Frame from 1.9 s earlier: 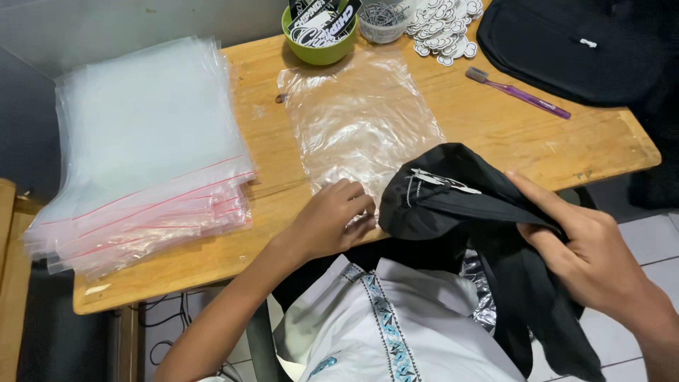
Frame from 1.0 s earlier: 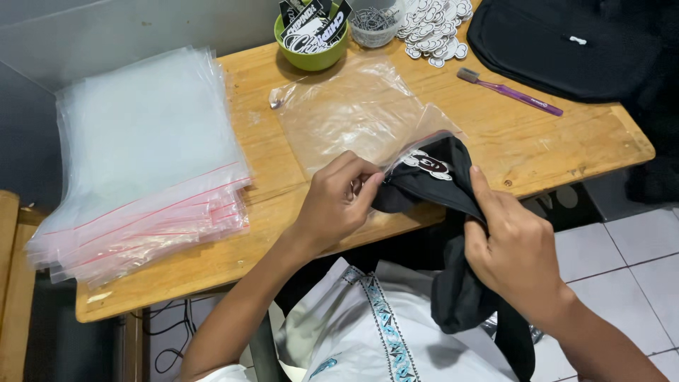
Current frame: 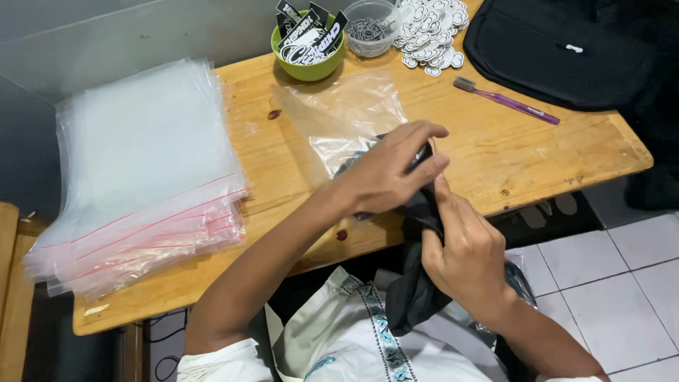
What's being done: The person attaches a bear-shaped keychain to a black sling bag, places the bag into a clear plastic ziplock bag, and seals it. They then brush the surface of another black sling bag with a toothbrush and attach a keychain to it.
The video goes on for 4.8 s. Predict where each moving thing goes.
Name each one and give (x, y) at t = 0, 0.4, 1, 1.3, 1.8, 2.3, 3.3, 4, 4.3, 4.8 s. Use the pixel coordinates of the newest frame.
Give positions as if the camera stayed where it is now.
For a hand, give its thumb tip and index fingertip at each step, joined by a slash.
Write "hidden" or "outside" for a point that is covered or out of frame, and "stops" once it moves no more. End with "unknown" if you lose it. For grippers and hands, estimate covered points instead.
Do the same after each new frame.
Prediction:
black sling bag with bear-shaped tag: (419, 218) (419, 214) (389, 226) (379, 227) (378, 219) (368, 195) (360, 156) (351, 153) stops
clear plastic ziplock bag: (345, 133) (349, 132) (344, 137) (347, 146) (351, 147) (354, 149) (364, 161) (357, 158) (358, 155) (362, 162)
left hand: (446, 159)/(449, 133) (423, 196)/(424, 137) (376, 225)/(359, 156) (348, 237)/(312, 196) (352, 252)/(329, 208) (334, 318)/(326, 207) (337, 250)/(321, 228) (350, 229)/(335, 208) (370, 217)/(348, 163) (360, 180)/(347, 159)
right hand: (432, 217)/(432, 178) (429, 209)/(446, 161) (435, 182)/(425, 155) (434, 191)/(441, 181) (436, 191)/(434, 167) (426, 254)/(427, 162) (437, 217)/(440, 182) (405, 215)/(410, 173) (368, 209)/(370, 154) (368, 162)/(373, 150)

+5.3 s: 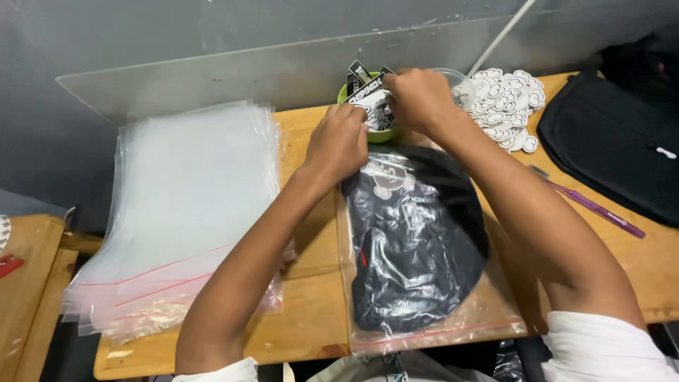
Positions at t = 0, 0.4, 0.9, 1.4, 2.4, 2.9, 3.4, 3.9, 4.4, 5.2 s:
clear plastic ziplock bag: (419, 246) (419, 246) (419, 246) (418, 239) (413, 229) (414, 235) stops
black rectangular logo sticker: (368, 91) (383, 110) (409, 143) (449, 193) (386, 254) stops
left hand: (363, 127)/(361, 126) (370, 139)/(366, 129) (383, 176)/(373, 168) (421, 378)/(408, 320) (404, 346)/(400, 343) (401, 341)/(374, 286) (397, 334)/(372, 283) (405, 346)/(389, 285) (402, 343)/(403, 299) (396, 345)/(400, 298)
right hand: (391, 97)/(398, 92) (389, 90)/(388, 86) (391, 86)/(387, 87) (467, 217)/(465, 210) (399, 312)/(393, 256) (434, 380)/(429, 350) (517, 319)/(522, 326) (521, 316)/(531, 327) (510, 319)/(516, 327) (507, 314)/(511, 327)

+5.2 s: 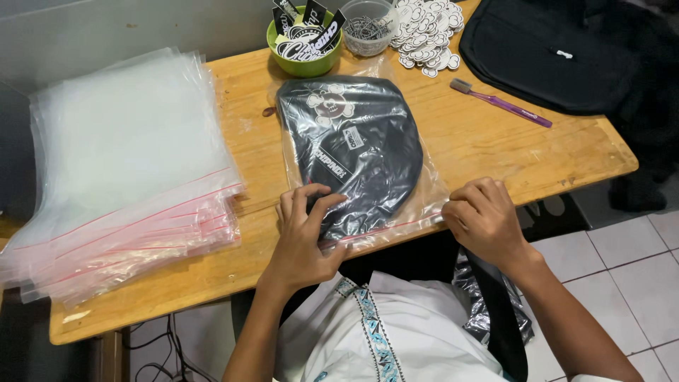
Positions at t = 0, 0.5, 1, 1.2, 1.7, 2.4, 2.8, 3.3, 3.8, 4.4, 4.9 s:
right hand: (443, 203)/(448, 211) (442, 198)/(448, 214) (440, 207)/(444, 216) (436, 208)/(440, 215) (429, 212)/(433, 218) (424, 212)/(430, 217) (425, 211)/(429, 218) (417, 215)/(424, 221) (411, 217)/(416, 221) (400, 219)/(408, 221) (405, 217)/(412, 223)

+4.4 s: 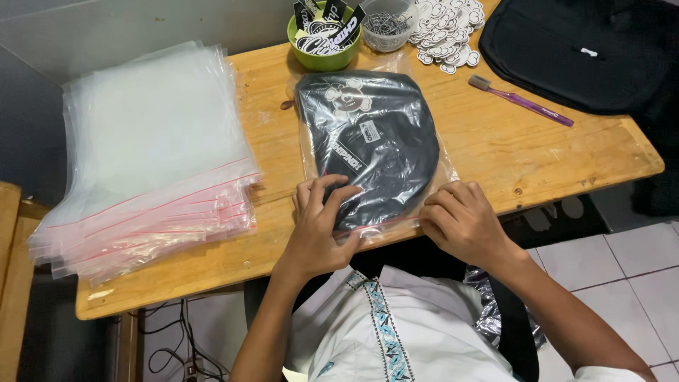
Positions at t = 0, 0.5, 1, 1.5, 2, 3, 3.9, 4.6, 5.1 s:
right hand: (415, 212)/(423, 215) (420, 210)/(427, 216) (421, 209)/(427, 215) (422, 211)/(426, 214) (417, 216)/(420, 217) (401, 215)/(409, 218) (394, 216)/(402, 219) (385, 218)/(393, 222) (378, 219)/(386, 222)

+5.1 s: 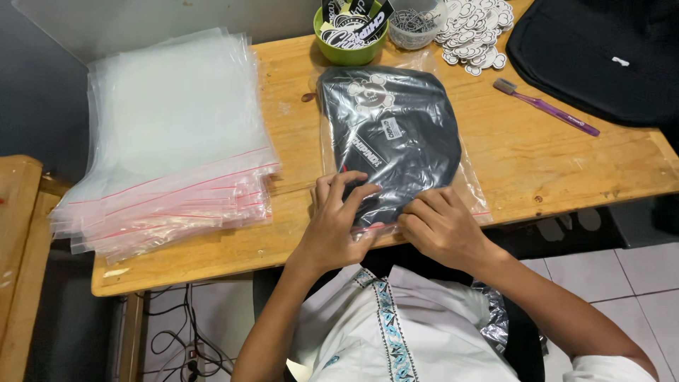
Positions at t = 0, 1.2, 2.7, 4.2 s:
left hand: (380, 228)/(380, 190) (370, 231)/(359, 191) (366, 244)/(366, 197) (366, 240)/(366, 196)
right hand: (396, 217)/(404, 221) (388, 222)/(397, 228) (367, 223)/(379, 227) (364, 222)/(370, 228)

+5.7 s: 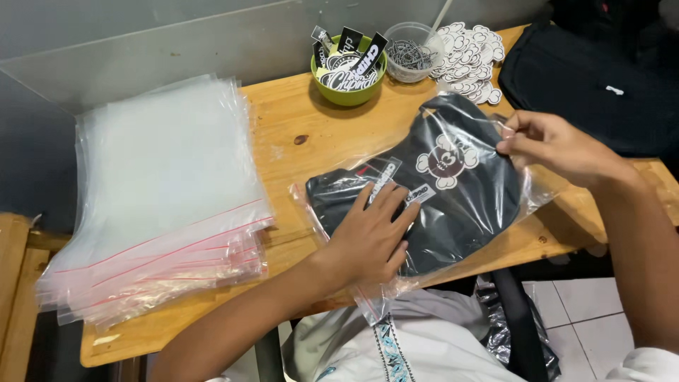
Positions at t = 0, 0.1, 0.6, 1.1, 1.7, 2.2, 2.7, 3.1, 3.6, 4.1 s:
black sling bag with bear-shaped tag: (424, 193) (437, 189) (429, 203) (375, 202) (371, 204) (372, 211) (375, 214) (384, 217) (384, 219) (390, 194)
clear plastic ziplock bag: (422, 202) (434, 197) (426, 209) (372, 213) (366, 215) (367, 220) (371, 224) (378, 226) (378, 227) (387, 205)
black rectangular logo sticker: (382, 180) (396, 177) hidden hidden hidden hidden hidden hidden hidden hidden
left hand: (407, 247)/(416, 205) (414, 242)/(430, 203) (427, 246)/(436, 222) (341, 218)/(343, 217) (370, 214)/(374, 169) (365, 216)/(370, 175) (395, 196)/(403, 162) (377, 184)/(400, 164) (382, 190)/(404, 165) (376, 193)/(380, 179)
right hand: (498, 145)/(504, 146) (515, 144)/(523, 141) (469, 157)/(441, 151) (375, 232)/(374, 185) (369, 255)/(379, 193) (358, 261)/(373, 190) (358, 269)/(373, 201) (357, 281)/(367, 220) (361, 277)/(366, 224) (394, 243)/(391, 196)

